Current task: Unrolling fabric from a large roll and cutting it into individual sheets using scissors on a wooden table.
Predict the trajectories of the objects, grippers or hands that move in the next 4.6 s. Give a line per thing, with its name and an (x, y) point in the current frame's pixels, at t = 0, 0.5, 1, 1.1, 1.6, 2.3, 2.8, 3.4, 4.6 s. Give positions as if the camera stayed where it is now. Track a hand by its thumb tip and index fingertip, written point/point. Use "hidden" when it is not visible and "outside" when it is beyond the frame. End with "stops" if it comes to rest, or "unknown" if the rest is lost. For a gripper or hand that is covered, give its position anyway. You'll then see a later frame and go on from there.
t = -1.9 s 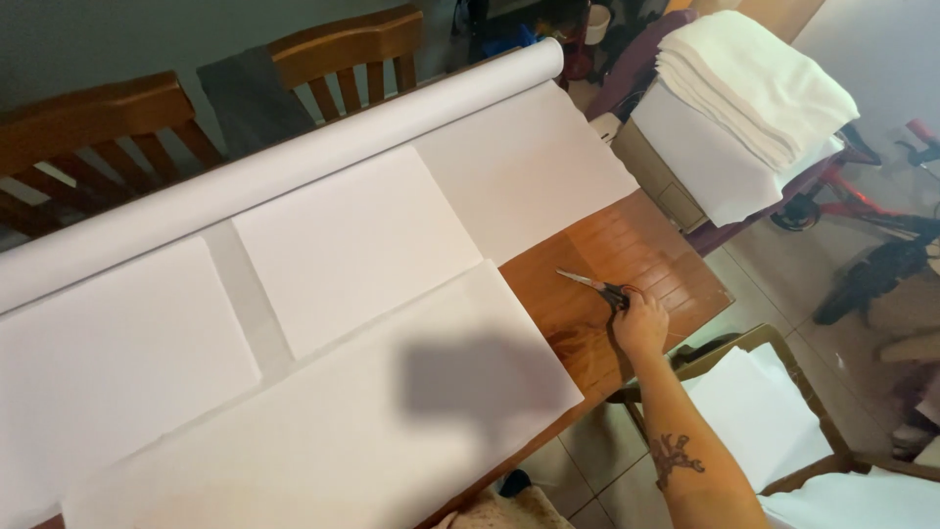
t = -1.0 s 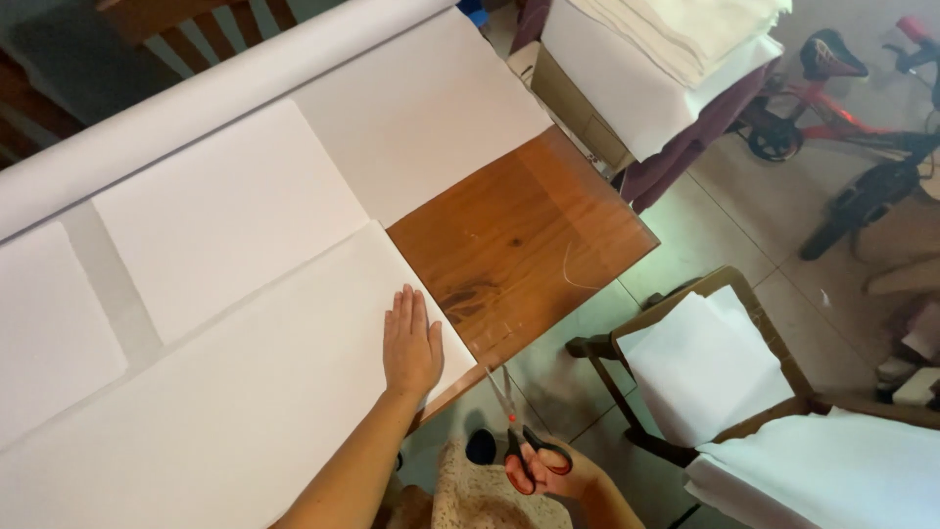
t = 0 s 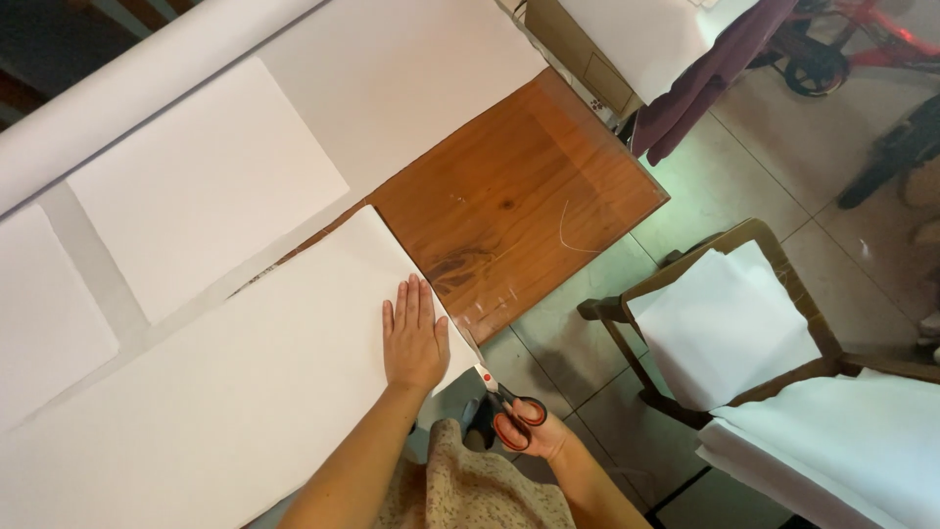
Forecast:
red and black scissors: (495, 389) (493, 388) (486, 381) (480, 375) (482, 383) (478, 371) stops
folded white fabric piece: (242, 404) (239, 411) (241, 408) (237, 411) (244, 408) (258, 390) (254, 395) (256, 405) (253, 411)
left hand: (441, 318)/(422, 283) (440, 320)/(424, 285) (440, 320)/(424, 284) (439, 321)/(424, 285) (449, 333)/(431, 296) (421, 297)/(409, 260) (425, 304)/(414, 267) (435, 325)/(425, 286) (430, 304)/(418, 266)
right hand: (514, 401)/(517, 437) (514, 400)/(508, 436) (504, 394)/(513, 429) (503, 383)/(483, 429) (491, 387)/(486, 427) (493, 375)/(464, 411) (489, 379)/(473, 411) (493, 388)/(475, 427) (499, 389)/(499, 427)

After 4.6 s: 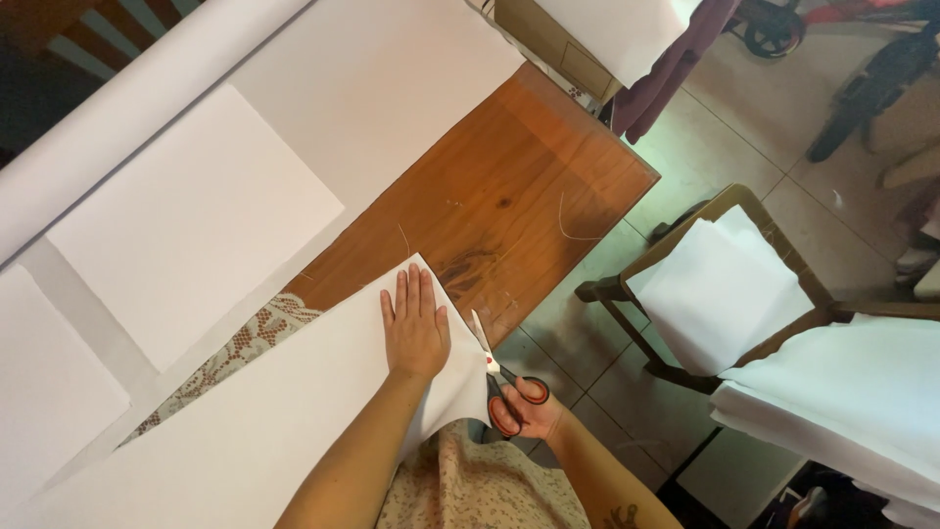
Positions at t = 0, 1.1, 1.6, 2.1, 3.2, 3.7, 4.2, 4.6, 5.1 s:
red and black scissors: (495, 373) (486, 360) (486, 361) (489, 364) (488, 360) (485, 345) (485, 337) (541, 318) (563, 310)
folded white fabric piece: (279, 438) (277, 439) (276, 444) (276, 445) (264, 452) (256, 447) (252, 449) (265, 428) (311, 362)
left hand: (441, 307)/(423, 272) (445, 313)/(430, 279) (454, 320)/(439, 284) (462, 329)/(447, 292) (486, 364)/(461, 312) (490, 376)/(466, 320) (487, 381)/(465, 325) (474, 325)/(451, 281) (443, 210)/(425, 187)
right hand: (520, 381)/(525, 418) (503, 359)/(485, 393) (497, 368)/(492, 399) (504, 369)/(497, 399) (505, 360)/(482, 391) (496, 346)/(489, 376) (504, 339)/(484, 376) (529, 333)/(513, 356) (526, 318)/(534, 316)

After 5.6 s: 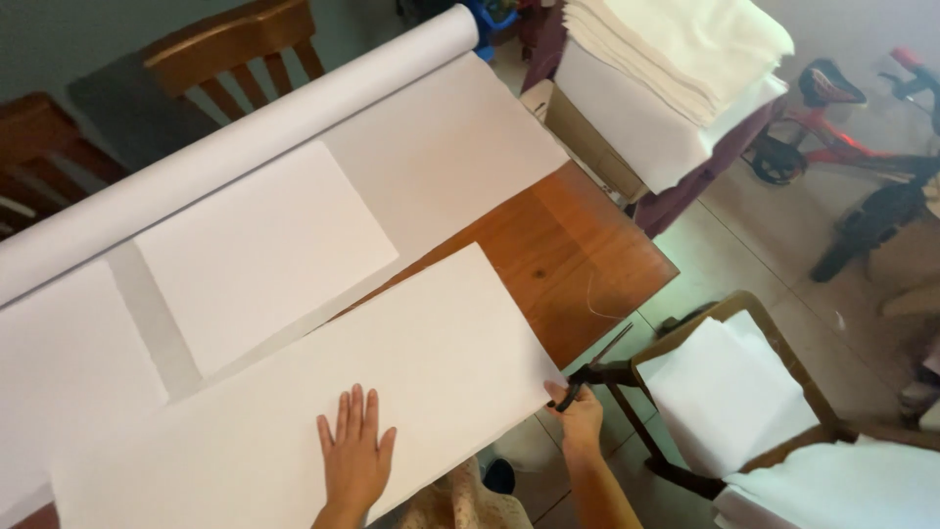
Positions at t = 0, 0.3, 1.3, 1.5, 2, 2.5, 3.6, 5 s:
red and black scissors: (583, 373) (567, 321) (373, 444) (397, 436) (350, 417) (341, 386) (374, 427) (442, 495)
folded white fabric piece: (308, 411) (324, 431) (262, 482) (257, 489) (245, 495) (246, 494) (235, 498) (269, 490)
left hand: (393, 428)/(371, 390) (406, 408)/(383, 374) (211, 478)/(218, 466) outside outside outside outside (378, 421)/(351, 392)
right hand: (547, 382)/(554, 384) (540, 341)/(548, 347) (361, 473)/(373, 464) (386, 466)/(402, 466) (344, 442)/(380, 446) (350, 408)/(362, 405) (365, 458)/(377, 468) (463, 499)/outside

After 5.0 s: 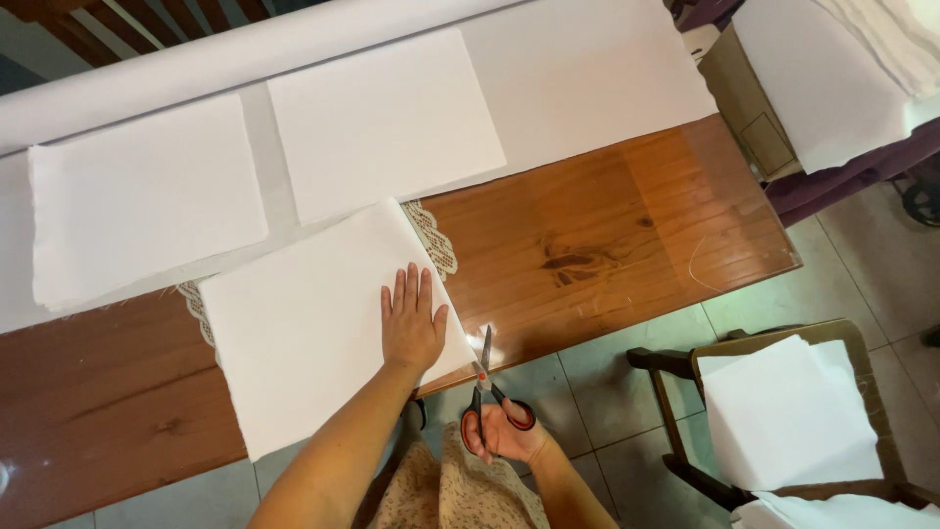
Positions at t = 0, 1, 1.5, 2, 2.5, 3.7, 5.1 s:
folded white fabric piece: (335, 331) (350, 333) (354, 336) (359, 341) (361, 344) (370, 345) (373, 353)
left hand: (443, 305)/(425, 271) (463, 324)/(443, 284) (460, 329)/(449, 292) (463, 337)/(456, 301) (466, 340)/(461, 305) (468, 319)/(462, 282) (470, 312)/(468, 303)
right hand: (506, 397)/(474, 431) (513, 403)/(483, 433) (500, 398)/(500, 436) (496, 408)/(487, 432) (500, 400)/(482, 424) (504, 396)/(490, 434) (505, 391)/(486, 414)

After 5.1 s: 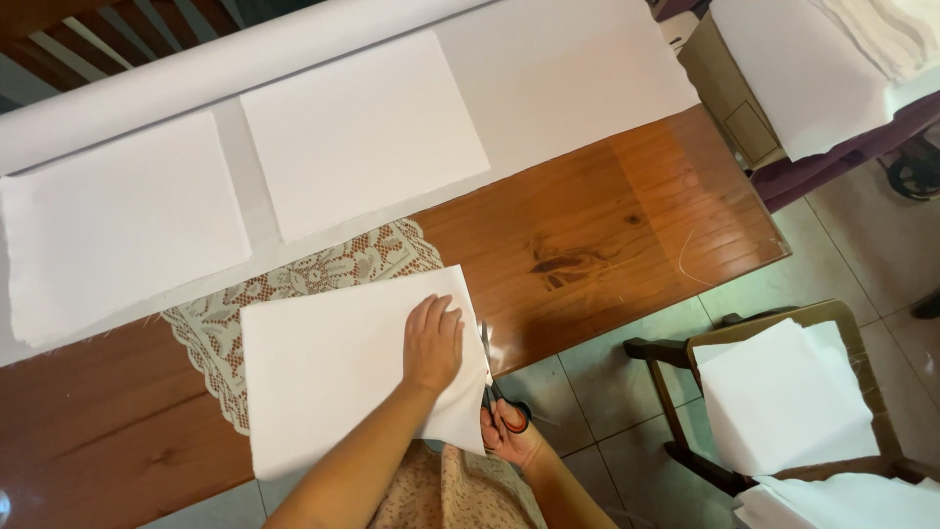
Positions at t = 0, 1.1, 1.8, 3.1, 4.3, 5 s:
red and black scissors: (492, 389) (496, 384) (500, 376) (530, 289) (491, 232) (491, 232)
folded white fabric piece: (363, 370) (368, 376) (366, 377) (366, 363) (354, 343) (286, 343)
left hand: (459, 322)/(457, 313) (478, 341)/(470, 302) (483, 360)/(481, 320) (472, 309)/(465, 273) (253, 325)/(268, 348) (234, 314)/(229, 306)
right hand: (500, 398)/(482, 422) (504, 396)/(486, 415) (507, 390)/(494, 407) (554, 329)/(566, 294) (259, 336)/(287, 318) (329, 267)/(342, 289)

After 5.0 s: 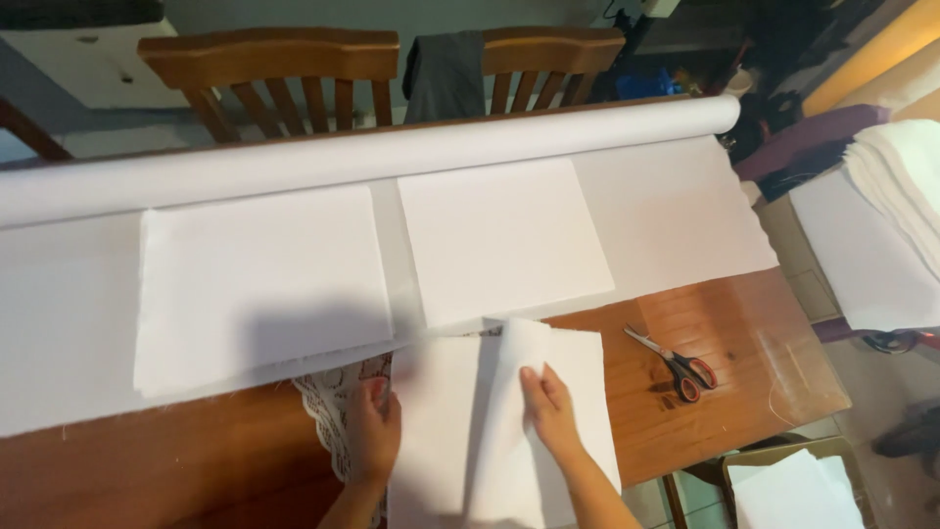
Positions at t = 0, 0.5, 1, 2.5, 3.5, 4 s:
folded white fabric piece: (448, 433) (412, 379) (412, 379) (480, 375) (254, 283) (257, 283)
cut white fabric sheet: (540, 419) (539, 351) (500, 255) (508, 242) stops
left hand: (391, 394)/(384, 384) (454, 341)/(481, 335) (422, 234)/(410, 235) (403, 426)/(388, 428) (161, 295)/(132, 280) (156, 291)/(126, 277)
right hand: (527, 371)/(534, 394) (623, 307)/(599, 294) (574, 190)/(579, 195) (545, 360)/(558, 345) (377, 265)/(388, 274) (372, 270)/(388, 263)

